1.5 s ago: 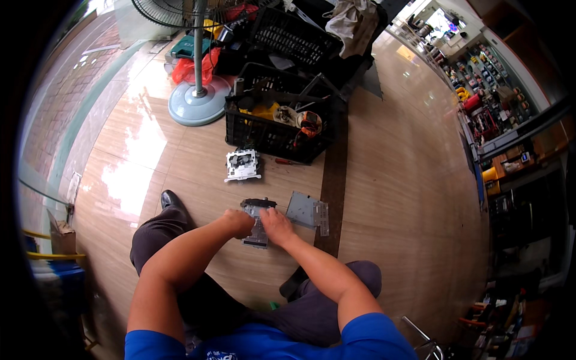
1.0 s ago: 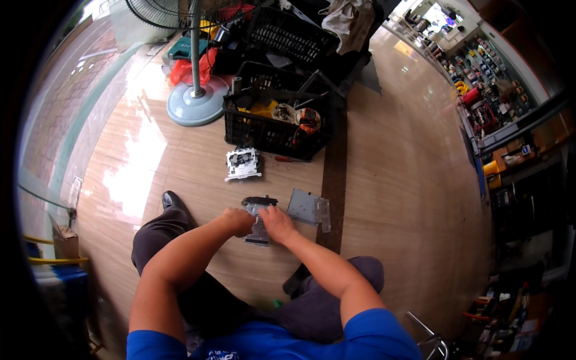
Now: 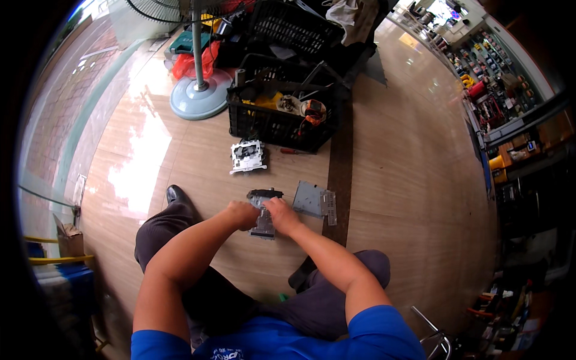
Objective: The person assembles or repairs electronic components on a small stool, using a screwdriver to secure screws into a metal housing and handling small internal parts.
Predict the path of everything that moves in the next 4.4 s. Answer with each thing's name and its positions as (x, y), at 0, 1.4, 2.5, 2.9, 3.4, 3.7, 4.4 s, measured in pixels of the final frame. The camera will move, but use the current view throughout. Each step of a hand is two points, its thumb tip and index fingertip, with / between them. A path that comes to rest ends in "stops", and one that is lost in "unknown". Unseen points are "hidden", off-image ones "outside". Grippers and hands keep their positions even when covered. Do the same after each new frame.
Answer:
right hand: (270, 211)/(265, 205) (271, 212)/(268, 207) (270, 210)/(270, 206) (275, 209)/(271, 203) (276, 211)/(269, 205) (276, 209)/(274, 202) (275, 208)/(278, 206)

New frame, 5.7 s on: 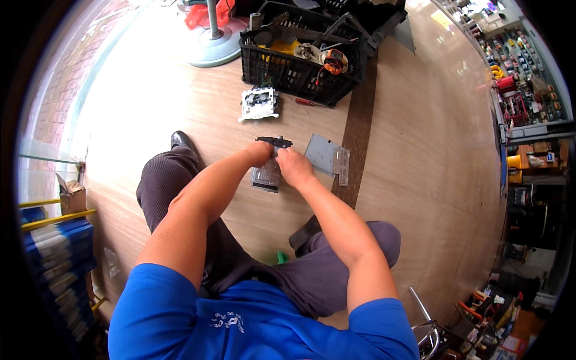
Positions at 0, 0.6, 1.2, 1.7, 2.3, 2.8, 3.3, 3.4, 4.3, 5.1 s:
left hand: (264, 158)/(269, 158) (268, 159)/(272, 157) (275, 158)/(274, 158) (278, 158)/(277, 158) (275, 159)/(273, 159) (273, 158)/(271, 156) (266, 152)/(266, 147) (262, 141)/(262, 136) (286, 116)/(284, 121) (281, 113)/(282, 100)
right hand: (278, 159)/(282, 157) (277, 162)/(279, 161) (280, 161)/(279, 160) (284, 160)/(285, 156) (287, 156)/(289, 155) (284, 158)/(285, 157) (284, 154)/(288, 151) (289, 140)/(294, 137) (291, 117)/(289, 119) (334, 164)/(339, 167)

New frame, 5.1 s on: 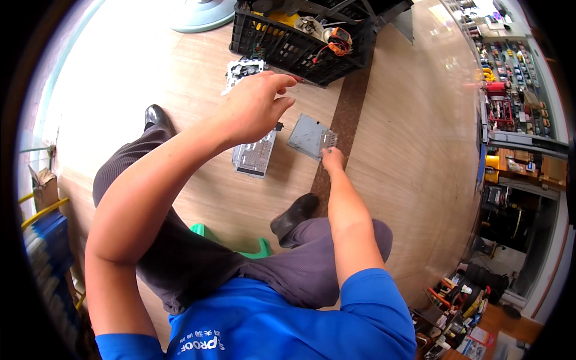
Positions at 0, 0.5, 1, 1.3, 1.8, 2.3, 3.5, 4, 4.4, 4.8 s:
small green-handled screwdriver: hidden hidden (334, 136) (303, 132) (264, 149) (264, 147) (333, 126) (450, 173) (386, 224) (396, 278)
left hand: (287, 99)/(289, 83) (238, 142)/(247, 121) (248, 135)/(253, 118) (251, 133)/(249, 119) (261, 128)/(259, 114) unknown
right hand: (322, 149)/(326, 151) (309, 149)/(313, 151) (324, 132)/(326, 133) (300, 133)/(304, 126) (265, 155)/(267, 147) (263, 152)/(267, 147) (324, 129)/(330, 122) (455, 192)/(455, 185) (398, 223)/(391, 221) (406, 276)/(398, 271)

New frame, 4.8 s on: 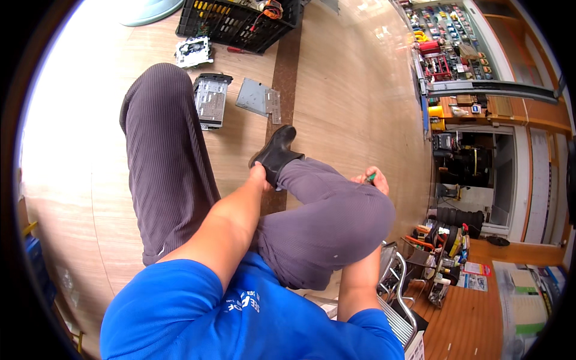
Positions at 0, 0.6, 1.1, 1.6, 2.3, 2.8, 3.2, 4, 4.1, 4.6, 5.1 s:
small green-handled screwdriver: (370, 178) (367, 181) (363, 185) (343, 173) (337, 159) (339, 157) (339, 154) (362, 183) (362, 182) (351, 175) (368, 148)
left hand: (259, 159)/(272, 167) (247, 138)/(244, 143) (268, 65)/(267, 65) unknown
right hand: (379, 172)/(368, 171) (376, 175)/(368, 175) (370, 182)/(362, 180) (353, 173)/(344, 171) (360, 176)/(352, 173) (363, 177)/(355, 174) (365, 178)/(357, 175) (371, 182)/(362, 178) (370, 181)/(362, 178) (356, 181)/(348, 179) (379, 149)/(373, 150)

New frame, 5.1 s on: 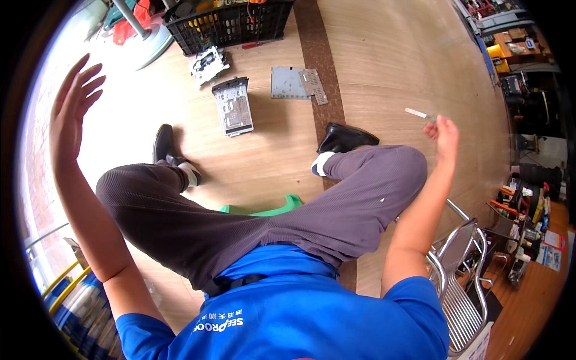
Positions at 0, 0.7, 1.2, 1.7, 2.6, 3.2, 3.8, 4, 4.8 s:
small green-handled screwdriver: (425, 116) (260, 120) (243, 97) (239, 105) (236, 98) (235, 101) hidden hidden hidden
left hand: (81, 79)/(91, 59) (217, 111)/(217, 91) (173, 74)/(172, 49) (187, 88)/(186, 64) (221, 131)/(218, 124) (221, 131)/(227, 126) (226, 130)/(233, 121) (233, 127)/(233, 120) (234, 130)/(240, 123)
right hand: (437, 115)/(431, 118) (266, 121)/(264, 121) (245, 101)/(246, 96) (242, 109)/(241, 103) (236, 100)/(238, 96) (236, 103)/(237, 99) (231, 109)/(233, 107) (233, 108)/(234, 107) (236, 108)/(237, 106)

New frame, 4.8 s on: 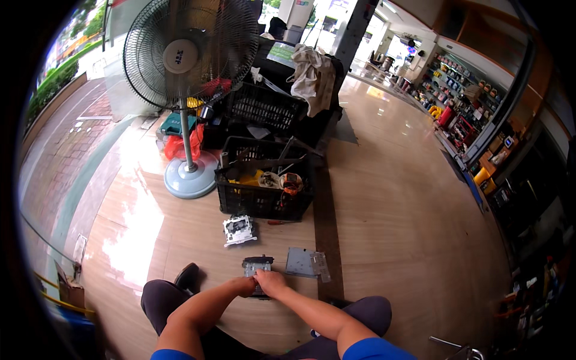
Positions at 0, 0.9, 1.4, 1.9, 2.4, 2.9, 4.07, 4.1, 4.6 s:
left hand: (248, 291)/(254, 286) (257, 294)/(265, 284) (259, 296)/(267, 286) (259, 296)/(268, 285) (252, 295)/(261, 285) (251, 293)/(258, 284) stops

